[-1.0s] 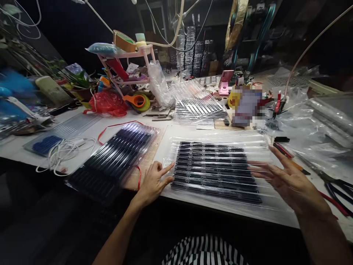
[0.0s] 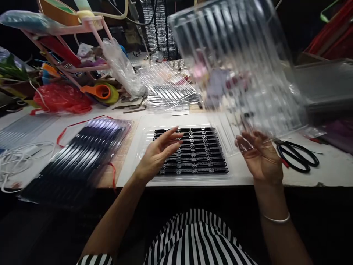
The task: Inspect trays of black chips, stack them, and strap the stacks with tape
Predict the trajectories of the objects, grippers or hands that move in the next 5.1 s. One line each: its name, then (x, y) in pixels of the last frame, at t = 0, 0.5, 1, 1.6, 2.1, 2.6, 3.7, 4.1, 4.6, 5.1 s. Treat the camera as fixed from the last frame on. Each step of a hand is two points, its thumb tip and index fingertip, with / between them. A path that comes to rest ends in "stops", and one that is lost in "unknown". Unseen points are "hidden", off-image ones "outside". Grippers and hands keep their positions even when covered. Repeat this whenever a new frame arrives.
clear ribbed plastic tray cover: (240, 74) (203, 74) (269, 81) (181, 140) (182, 153) (182, 153) (193, 150) (188, 157) (185, 156) (185, 156)
left hand: (178, 143)/(178, 129) (193, 126)/(189, 127) (197, 135)/(198, 127) (128, 148)/(130, 142) (138, 154)/(137, 154) (172, 149)/(168, 135) (120, 157)/(124, 150) (142, 135)/(142, 145) (179, 154)/(173, 136) (175, 147)/(172, 135)
right hand: (255, 139)/(256, 133) (257, 131)/(256, 127) (216, 139)/(220, 137) (234, 156)/(232, 138) (232, 149)/(231, 143) (188, 151)/(189, 133) (244, 153)/(234, 143) (219, 138)/(224, 148) (195, 161)/(190, 146) (192, 169)/(186, 152)

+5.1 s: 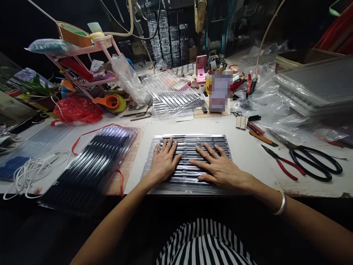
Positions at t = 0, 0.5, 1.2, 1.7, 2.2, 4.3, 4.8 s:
clear plastic tray of black chips: (189, 163) (189, 163) (195, 163) (295, 211) outside outside hidden
clear ribbed plastic tray cover: (189, 165) (189, 165) (195, 165) (292, 212) outside outside hidden
left hand: (180, 154)/(177, 141) (185, 150)/(179, 133) (157, 154)/(154, 144) unknown
right hand: (198, 176)/(191, 159) (197, 160)/(195, 140) (225, 165)/(219, 153) (342, 248)/(317, 223) outside unknown

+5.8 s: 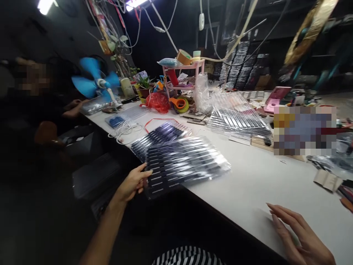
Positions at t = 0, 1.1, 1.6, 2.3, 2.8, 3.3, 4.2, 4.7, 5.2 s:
clear plastic tray of black chips: (185, 162) (230, 171) (234, 173) (234, 179) (246, 206) (241, 200) (239, 194) (239, 192) (238, 189)
clear ribbed plastic tray cover: (185, 160) (226, 169) (187, 152) (152, 136) stops
left hand: (155, 170)/(155, 166) (196, 159)/(194, 152) unknown
right hand: (273, 224)/(267, 207) (281, 200)/(275, 187) (333, 216)/(328, 202) (308, 240)/(290, 212) outside unknown

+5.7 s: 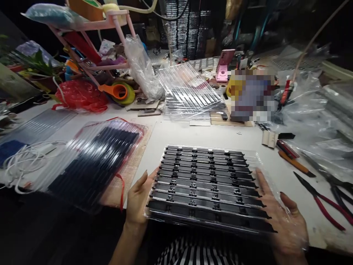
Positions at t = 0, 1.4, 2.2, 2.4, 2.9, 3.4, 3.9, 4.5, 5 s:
clear plastic tray of black chips: (210, 185) (209, 179) (208, 178) (208, 176) (209, 175) (211, 175) (209, 173) stops
left hand: (153, 172)/(165, 161) (166, 178)/(165, 160) (157, 183)/(157, 164) (160, 183)/(159, 162) (160, 183)/(158, 162) (163, 181)/(159, 162) (162, 181)/(161, 163) (163, 186)/(161, 164) (163, 187)/(163, 165)
right hand: (278, 190)/(258, 173) (274, 188)/(256, 172) (278, 196)/(256, 176) (275, 198)/(257, 176) (278, 205)/(260, 175) (282, 191)/(256, 175) (276, 186)/(251, 174) (278, 190)/(255, 175) (277, 189)/(252, 176)

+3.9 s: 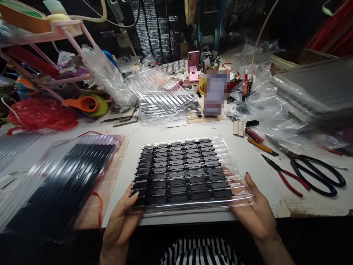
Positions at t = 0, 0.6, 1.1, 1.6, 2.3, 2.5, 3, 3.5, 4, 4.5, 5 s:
clear plastic tray of black chips: (185, 173) (185, 171) (185, 170) (183, 168) (182, 164) stops
left hand: (138, 191)/(137, 172) (139, 196)/(137, 173) (138, 197)/(138, 174) (138, 194)/(137, 173) (123, 188)/(130, 171) (125, 190)/(129, 172) (130, 190)/(133, 174) (127, 192)/(132, 181) (131, 191)/(141, 184) (132, 192)/(138, 180) (126, 191)/(134, 186)
right hand: (244, 172)/(223, 165) (246, 175)/(228, 165) (244, 175)/(226, 167) (242, 172)/(225, 164) (242, 172)/(229, 163) (243, 173)/(228, 164) (244, 172)/(226, 165) (244, 174)/(226, 167) (246, 174)/(233, 170) (247, 173)/(232, 171) (251, 174)/(232, 174)

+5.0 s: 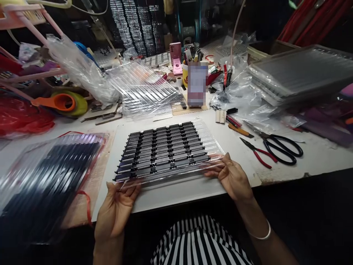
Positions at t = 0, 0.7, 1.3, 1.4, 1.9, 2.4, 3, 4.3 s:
clear plastic tray of black chips: (165, 151) (168, 150) (165, 153) (166, 156) (162, 171) (151, 175) (161, 165) (162, 156)
left hand: (114, 185)/(120, 178) (108, 180)/(123, 175) (105, 181)/(120, 176) (102, 181)/(120, 171) (120, 192)/(119, 181) (129, 162)/(125, 150) (114, 180)/(107, 165) (112, 165)/(99, 150)
right hand: (226, 153)/(211, 156) (231, 152)/(216, 157) (231, 159)/(216, 163) (224, 172)/(212, 177) (205, 185)/(200, 186) (172, 236)/(162, 209) (222, 167)/(215, 162) (210, 141)/(203, 134)

